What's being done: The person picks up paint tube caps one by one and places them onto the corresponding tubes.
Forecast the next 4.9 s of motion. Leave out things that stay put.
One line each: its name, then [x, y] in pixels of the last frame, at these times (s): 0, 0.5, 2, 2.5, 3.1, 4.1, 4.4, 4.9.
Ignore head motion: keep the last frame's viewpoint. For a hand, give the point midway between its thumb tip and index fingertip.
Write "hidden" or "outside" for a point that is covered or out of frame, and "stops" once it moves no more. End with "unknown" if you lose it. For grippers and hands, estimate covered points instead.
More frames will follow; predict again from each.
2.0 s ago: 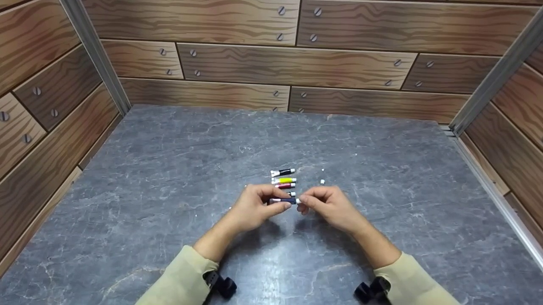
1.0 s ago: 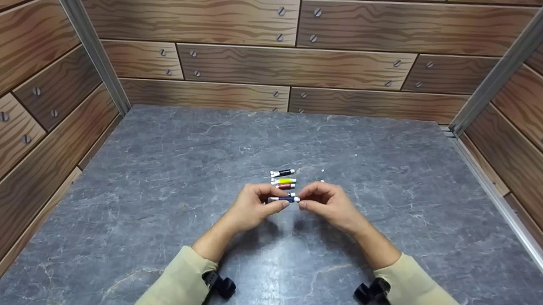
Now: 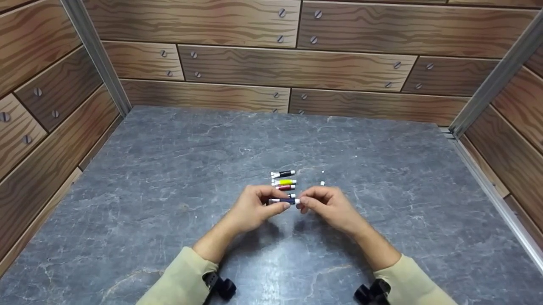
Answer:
left hand: [298, 206] [297, 206] [296, 206] [297, 206] [298, 207] [286, 202] [283, 206] [282, 210]

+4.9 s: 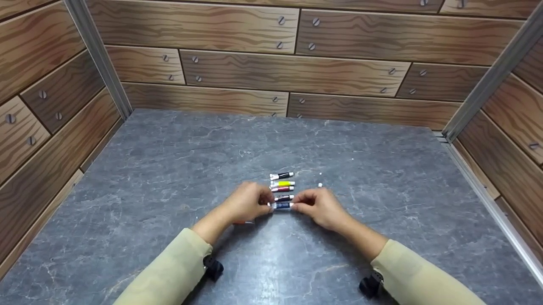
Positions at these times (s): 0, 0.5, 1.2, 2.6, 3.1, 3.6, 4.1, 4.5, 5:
brown paint tube: hidden hidden hidden [249, 199] [250, 200] [249, 195] [252, 187] stops
left hand: [281, 210] [281, 212] [280, 208] [259, 200] [256, 203] [256, 199] [260, 193] stops
right hand: [299, 208] [298, 210] [299, 208] [338, 181] [333, 178] [329, 179] [327, 182] [326, 185] [325, 187]

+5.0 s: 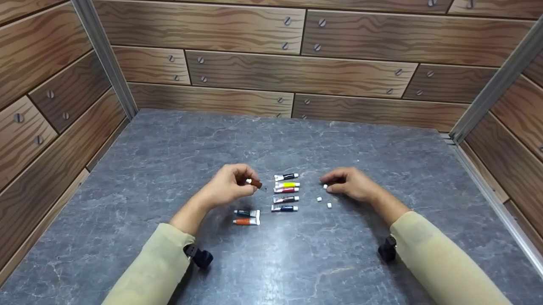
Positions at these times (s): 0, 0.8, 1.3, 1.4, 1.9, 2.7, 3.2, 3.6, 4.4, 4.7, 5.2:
brown paint tube: [256, 184] [263, 183] [265, 186] [266, 187] [267, 186] [270, 190] [271, 194] [274, 196] [276, 199] [277, 200] [281, 203]
small white cap: [325, 186] [325, 185] [332, 180] [331, 180] [330, 180] [324, 185] [317, 192] [313, 196] [313, 201] [310, 202] [306, 203]
left hand: [264, 190] [275, 190] [277, 193] [277, 194] [280, 195] [284, 197] [285, 201] [287, 204] [289, 207] [290, 208] [293, 210]
right hand: [330, 189] [330, 189] [336, 185] [337, 185] [336, 184] [329, 188] [325, 194] [322, 198] [321, 203] [318, 204] [314, 207]

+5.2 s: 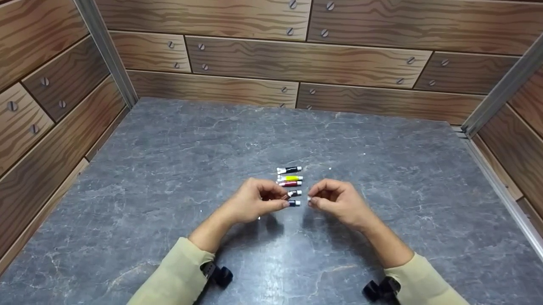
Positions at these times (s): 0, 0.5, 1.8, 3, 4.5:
small white cap: [309, 198] [305, 200] [298, 203] stops

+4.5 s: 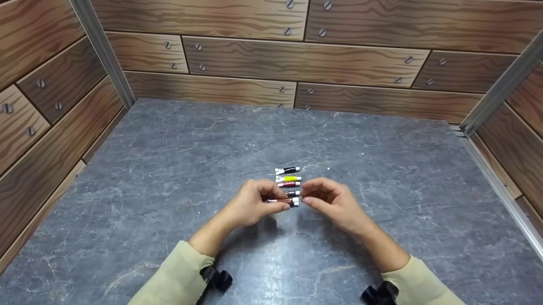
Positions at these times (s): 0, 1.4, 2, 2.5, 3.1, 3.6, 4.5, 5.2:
brown paint tube: [284, 201] [285, 205] [286, 205] [286, 205] [286, 205] [288, 198] [291, 158] [290, 159]
small white cap: [296, 201] [298, 205] [298, 205] [298, 205] [298, 206] [302, 198] [302, 159] [300, 159]
left hand: [295, 208] [298, 212] [298, 212] [299, 212] [299, 212] [296, 203] [292, 162] [288, 163]
right hand: [310, 197] [308, 205] [308, 209] [307, 209] [307, 209] [309, 202] [310, 164] [308, 164]

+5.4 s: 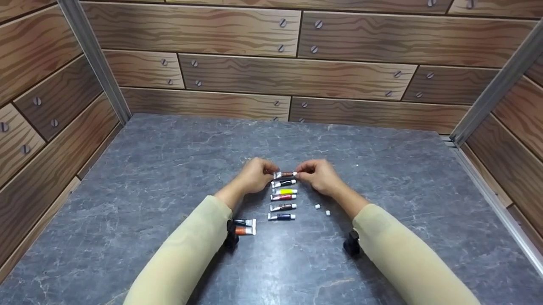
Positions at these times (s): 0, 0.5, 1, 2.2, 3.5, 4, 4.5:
dark green paint tube: [243, 223] [243, 223] [243, 223] [245, 221] [248, 206] [250, 195] [253, 195]
left hand: [283, 177] [282, 180] [271, 186] [253, 224] [255, 212] [261, 203] [263, 204]
right hand: [303, 178] [303, 180] [308, 178] [327, 197] [333, 211] stops

